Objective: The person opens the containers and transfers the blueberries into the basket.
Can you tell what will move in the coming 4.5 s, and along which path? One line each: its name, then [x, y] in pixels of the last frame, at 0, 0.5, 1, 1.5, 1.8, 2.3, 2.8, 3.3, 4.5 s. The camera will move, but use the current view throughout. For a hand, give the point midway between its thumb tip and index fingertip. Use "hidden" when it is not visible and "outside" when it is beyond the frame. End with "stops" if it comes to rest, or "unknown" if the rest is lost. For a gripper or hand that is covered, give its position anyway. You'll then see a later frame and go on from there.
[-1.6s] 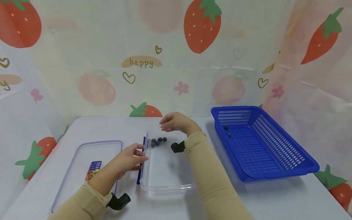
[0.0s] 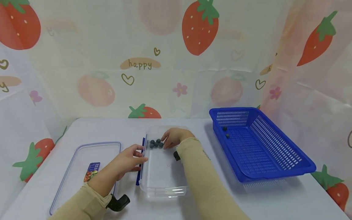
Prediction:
blueberry: [161, 145] [160, 144] [156, 144] [156, 145] [156, 145] [156, 145] [155, 150] [153, 150] [152, 138]
right hand: [162, 142] [160, 143] [157, 142] [158, 140] [156, 136] [156, 140] [156, 144] [154, 147] [153, 137]

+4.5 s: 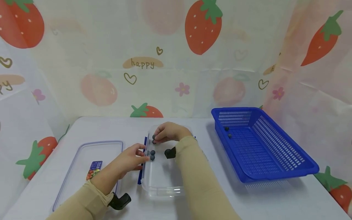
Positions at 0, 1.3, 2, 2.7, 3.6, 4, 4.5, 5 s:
blueberry: [154, 137] [205, 119] [238, 128] hidden hidden [243, 148] stops
right hand: [155, 136] [201, 119] [232, 127] [227, 122] [170, 133] [159, 139] [155, 140] [154, 144]

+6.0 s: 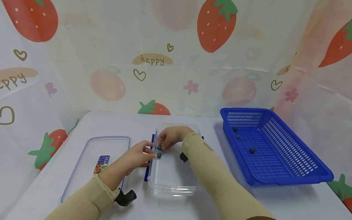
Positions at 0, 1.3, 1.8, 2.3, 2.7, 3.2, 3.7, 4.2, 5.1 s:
blueberry: [159, 147] [168, 123] [199, 113] [231, 113] [242, 125] [241, 132] hidden hidden hidden
right hand: [160, 145] [169, 123] [196, 114] [227, 115] [236, 125] [240, 129] [237, 122] [210, 112] [163, 129]

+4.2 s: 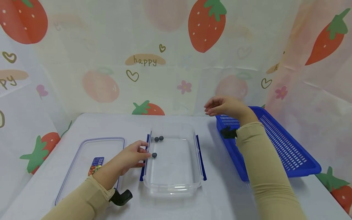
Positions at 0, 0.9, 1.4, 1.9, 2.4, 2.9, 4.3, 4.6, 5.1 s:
blueberry: [154, 155] [154, 155] [154, 155] [154, 156] [153, 157] [159, 171] [154, 180] [153, 181] [153, 191]
right hand: [202, 110] [157, 129] [155, 144] [155, 151] [155, 152] [155, 155] [155, 173] [154, 173] [155, 178]

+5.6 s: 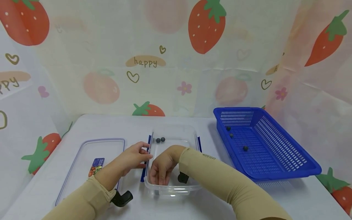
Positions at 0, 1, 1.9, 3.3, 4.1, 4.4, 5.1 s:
blueberry: [156, 192] [159, 177] [173, 136] [240, 126] [229, 130] stops
right hand: [157, 181] [159, 172] [172, 135] [234, 125] [228, 115] [208, 110] [167, 120]

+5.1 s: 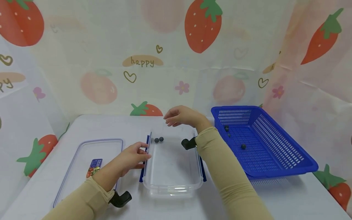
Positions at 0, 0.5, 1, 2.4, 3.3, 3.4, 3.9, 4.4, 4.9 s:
blueberry: [161, 139] [161, 139] [161, 139] [156, 145] [154, 144] [154, 143] [155, 139] [160, 123] [188, 105]
right hand: [164, 120] [155, 128] [157, 135] [158, 141] [155, 143] [155, 142] [156, 138] [159, 123] [185, 107]

